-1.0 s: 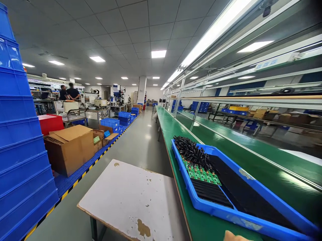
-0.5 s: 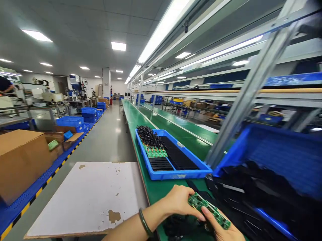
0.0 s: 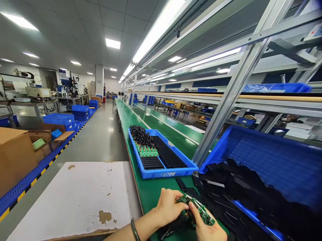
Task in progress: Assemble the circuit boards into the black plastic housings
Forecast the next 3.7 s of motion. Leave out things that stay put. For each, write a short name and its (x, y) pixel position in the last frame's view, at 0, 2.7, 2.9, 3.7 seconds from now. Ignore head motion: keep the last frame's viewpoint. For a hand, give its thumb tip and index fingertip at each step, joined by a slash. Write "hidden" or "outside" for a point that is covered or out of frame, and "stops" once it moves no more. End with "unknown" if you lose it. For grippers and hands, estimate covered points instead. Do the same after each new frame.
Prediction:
bunch of green circuit boards with black cables: (196, 209) hidden hidden (193, 183)

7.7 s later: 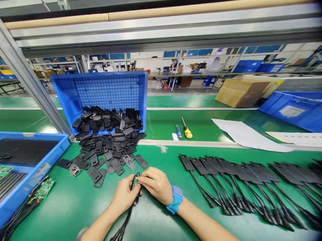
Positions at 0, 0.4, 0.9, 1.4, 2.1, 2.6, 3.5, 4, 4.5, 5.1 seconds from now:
green circuit board with cables: (135, 182) (135, 184) (132, 177) (131, 173) hidden hidden hidden hidden hidden hidden
black plastic housing base: (134, 182) (135, 183) (132, 178) (132, 173) (135, 176) (134, 175) (155, 161) stops
black plastic housing cover: (141, 161) (141, 161) (141, 161) (142, 157) (134, 173) (134, 173) (153, 160) stops
left hand: (141, 184)/(142, 184) (140, 185)/(143, 186) (137, 175)/(137, 172) (138, 178)/(136, 169) (144, 184)/(142, 175) (144, 183)/(140, 170) (25, 221)/(25, 219) (17, 210)/(20, 205) (104, 164)/(109, 159) (91, 147)/(85, 138)
right hand: (140, 181)/(137, 180) (140, 179)/(139, 181) (159, 149)/(159, 151) (142, 160)/(141, 159) (137, 168)/(136, 162) (135, 169)/(135, 166) (138, 178)/(133, 170) (134, 185)/(128, 179) (132, 177)/(128, 180) (141, 165)/(131, 160)

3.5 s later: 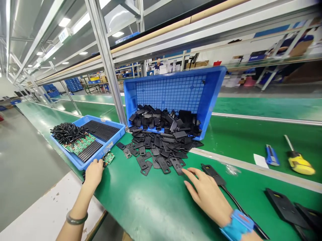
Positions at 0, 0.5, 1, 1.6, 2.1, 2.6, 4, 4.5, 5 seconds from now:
green circuit board with cables: hidden hidden (183, 165) (186, 162) (182, 160) (178, 164) (172, 167) (178, 172) (180, 176)
black plastic housing base: hidden hidden hidden (143, 131) (182, 163) (179, 162) (174, 163) (181, 169) (181, 173)
left hand: (102, 168)/(102, 166) (101, 159)/(101, 157) (154, 153)/(158, 150) (144, 135)/(140, 128) (178, 161)/(182, 163) (182, 170)/(178, 157) (175, 164)/(172, 161) (186, 172)/(185, 172) (185, 182)/(190, 185)
right hand: (188, 181)/(182, 171) (183, 185)/(176, 176) (185, 175)/(179, 177) (200, 168)/(186, 159) (194, 170)/(183, 162) (190, 171)/(183, 164) (181, 174)/(183, 186) (185, 173)/(182, 175) (187, 176)/(184, 177)

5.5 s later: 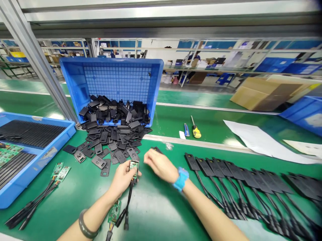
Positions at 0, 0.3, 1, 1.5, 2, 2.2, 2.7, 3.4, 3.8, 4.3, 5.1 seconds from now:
green circuit board with cables: (134, 169) (128, 162) (132, 163) (133, 162) hidden hidden hidden hidden hidden hidden hidden
black plastic housing base: (134, 170) (126, 164) (129, 165) (133, 164) (136, 165) (137, 164) (141, 159) (151, 159) stops
black plastic housing cover: hidden hidden (139, 159) (137, 163) (137, 164) (137, 164) (141, 157) (150, 159) stops
green circuit board with cables: (114, 212) (114, 212) (114, 212) (114, 212) (114, 212) (114, 212) (114, 212) (113, 210) (123, 169) (119, 170) (135, 146)
left hand: (140, 167)/(140, 166) (137, 167)/(134, 156) (144, 172)/(140, 162) (145, 173)/(142, 161) (147, 173)/(143, 163) (146, 172)/(144, 163) (139, 173)/(136, 152) (118, 210)/(122, 192) (99, 145)/(98, 136) (100, 149)/(103, 143) (119, 138)/(120, 134)
right hand: (148, 158)/(148, 160) (159, 143)/(161, 144) (142, 153)/(140, 148) (140, 156)/(140, 156) (139, 156)/(143, 156) (140, 155)/(139, 158) (140, 162)/(141, 147) (127, 234)/(114, 218) (122, 181)/(121, 183) (124, 176)/(122, 179) (141, 157)/(135, 155)

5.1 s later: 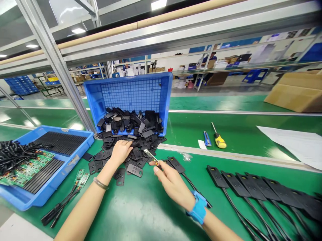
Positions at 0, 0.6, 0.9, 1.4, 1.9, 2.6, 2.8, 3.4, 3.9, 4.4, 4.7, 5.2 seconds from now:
green circuit board with cables: (149, 155) (143, 161) (143, 162) (142, 164) (140, 169) (138, 169) (138, 169) (139, 171) (145, 177) stops
black plastic housing base: hidden (141, 165) (141, 164) (141, 165) (139, 169) (138, 169) (138, 169) (139, 172) (144, 177) stops
left hand: (133, 147)/(134, 143) (140, 167)/(139, 152) (138, 164)/(139, 151) (142, 166)/(142, 154) (140, 163)/(141, 160) (140, 164)/(139, 162) (140, 165)/(138, 161) (146, 168)/(146, 166) (152, 179)/(153, 183) (152, 179)/(154, 180) (155, 178)/(154, 179) (154, 182)/(155, 183)
right hand: (155, 167)/(150, 165) (154, 168)/(155, 168) (152, 168)/(155, 169) (150, 170)/(154, 171) (147, 173)/(152, 174) (145, 177)/(147, 186) (145, 176)/(149, 183) (147, 176)/(149, 181) (150, 175)/(148, 176) (150, 175)/(148, 175) (150, 175)/(147, 174) (150, 174)/(150, 177)

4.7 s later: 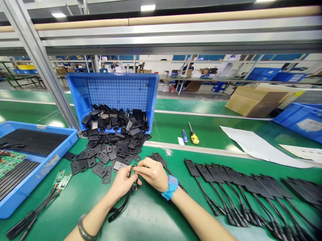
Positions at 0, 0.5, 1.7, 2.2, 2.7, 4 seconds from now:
green circuit board with cables: (133, 173) (133, 174) (127, 162) (132, 162) hidden hidden
black plastic housing base: (132, 174) (133, 174) (127, 162) (132, 162) (138, 169) (148, 168)
black plastic housing cover: hidden hidden (140, 144) (150, 161) (142, 169) (148, 167)
left hand: (141, 173)/(140, 175) (140, 177)/(141, 178) (136, 167)/(132, 160) (140, 170)/(136, 160) (149, 184)/(145, 168) (143, 184)/(149, 172)
right hand: (137, 171)/(133, 170) (136, 170)/(136, 173) (138, 147)/(136, 145) (148, 162)/(146, 162) (144, 167)/(144, 160) (146, 170)/(147, 157)

